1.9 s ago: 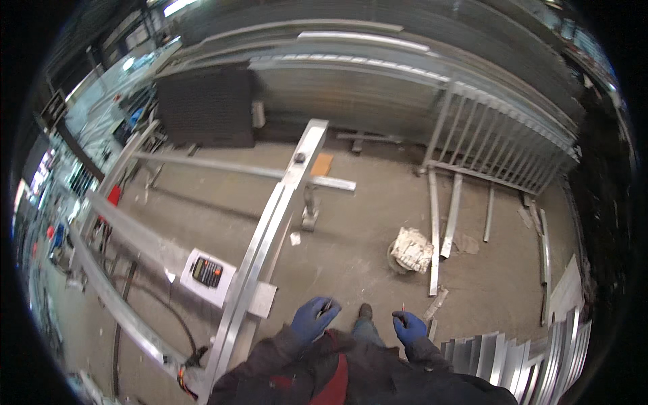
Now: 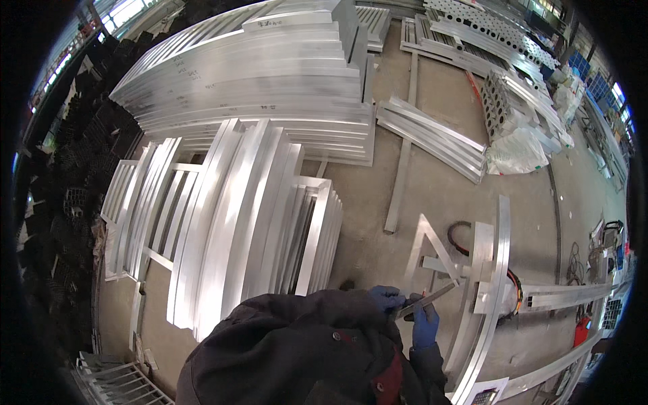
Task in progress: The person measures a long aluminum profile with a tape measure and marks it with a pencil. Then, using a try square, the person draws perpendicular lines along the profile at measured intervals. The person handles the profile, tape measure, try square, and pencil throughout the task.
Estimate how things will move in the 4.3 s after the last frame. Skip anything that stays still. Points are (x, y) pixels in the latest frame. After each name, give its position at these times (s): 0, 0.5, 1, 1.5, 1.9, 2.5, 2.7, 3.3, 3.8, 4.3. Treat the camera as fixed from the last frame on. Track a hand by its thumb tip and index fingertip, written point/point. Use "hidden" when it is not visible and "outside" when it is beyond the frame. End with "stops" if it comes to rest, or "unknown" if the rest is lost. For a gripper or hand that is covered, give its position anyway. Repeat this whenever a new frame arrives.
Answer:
long aluminum profile: (495, 299) (495, 299) (495, 299) (495, 299) (495, 299) (495, 299) (495, 299) (495, 299) (495, 299) (434, 379)
red pencil: hidden hidden (444, 217) (437, 222) (439, 252) (450, 354) (434, 364) (456, 382) (459, 398) (465, 400)
metal triangle and try square: (427, 271) (332, 84) hidden hidden hidden hidden hidden hidden hidden hidden
left hand: (394, 323)/(405, 312) (333, 109)/(335, 113) (297, 24)/(297, 19) (336, 43)/(335, 41) (342, 115)/(338, 112) (456, 280)/(468, 271) (457, 325)/(464, 326) (485, 336)/(483, 334) (493, 358)/(495, 354) (480, 354)/(483, 349)
right hand: (420, 308)/(416, 301) (410, 262)/(408, 261) (440, 217)/(439, 216) (426, 220)/(425, 223) (429, 246)/(429, 248) (445, 345)/(445, 346) (433, 355)/(431, 355) (456, 373)/(454, 374) (460, 389)/(459, 388) (463, 393)/(464, 395)

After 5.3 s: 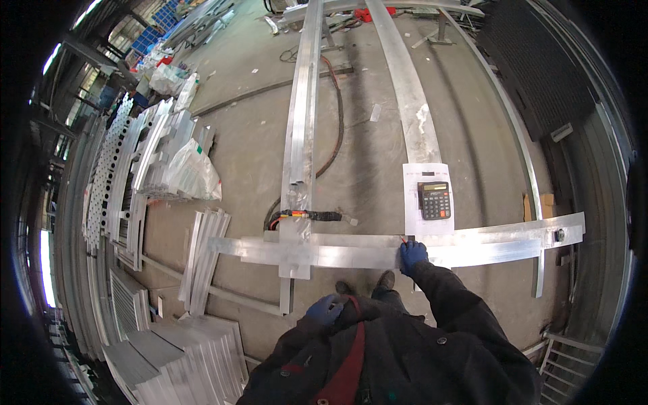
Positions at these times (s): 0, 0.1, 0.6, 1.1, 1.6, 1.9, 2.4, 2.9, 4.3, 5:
red pencil: (403, 240) (404, 240) (396, 283) hidden hidden hidden hidden hidden hidden hidden
left hand: (342, 305)/(337, 295) (342, 306)/(337, 294) (329, 303)/(325, 283) (302, 303)/(304, 293) (298, 307)/(301, 298) (310, 299)/(310, 290) (338, 301)/(337, 290) (333, 312)/(330, 302) (287, 364)/(283, 354) (237, 370)/(235, 364)
right hand: (403, 266)/(405, 245) (403, 268)/(406, 245) (384, 290)/(397, 274) (354, 293)/(360, 280) (368, 288)/(372, 283) (403, 279)/(406, 279) (438, 255)/(440, 253) (433, 235)/(436, 232) (372, 315)/(380, 306) (294, 309)/(300, 308)

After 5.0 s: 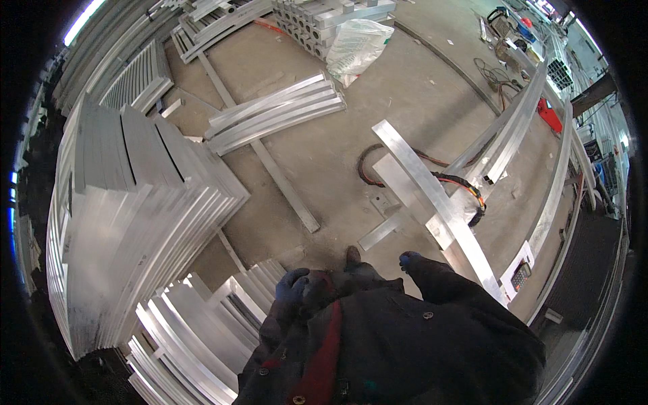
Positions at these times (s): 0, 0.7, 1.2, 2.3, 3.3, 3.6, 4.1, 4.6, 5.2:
left hand: (303, 281)/(303, 270) (265, 195)/(266, 188) (274, 126)/(272, 123) (360, 40)/(363, 42) (434, 8)/(437, 10) (459, 14)/(458, 18) (458, 9)/(455, 10) (469, 5)/(471, 7) outside
right hand: (397, 257)/(397, 259) (358, 236)/(360, 235) (374, 112)/(379, 107) (394, 65)/(393, 70) (446, 57)/(443, 59) (450, 40)/(447, 42) (486, 61)/(485, 64) (484, 40)/(483, 41) (477, 17)/(477, 19)

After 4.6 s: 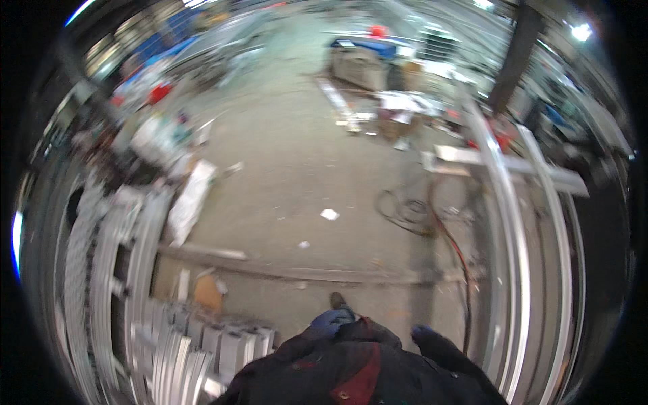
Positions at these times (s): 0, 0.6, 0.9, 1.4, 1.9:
left hand: (343, 326)/(349, 314) (280, 203)/(280, 194) (257, 170)/(254, 171) (245, 151)/(245, 154) (233, 86)/(234, 89)
right hand: (410, 329)/(410, 334) (351, 218)/(353, 222) (347, 151)/(349, 154) (300, 119)/(302, 122) (284, 94)/(285, 96)

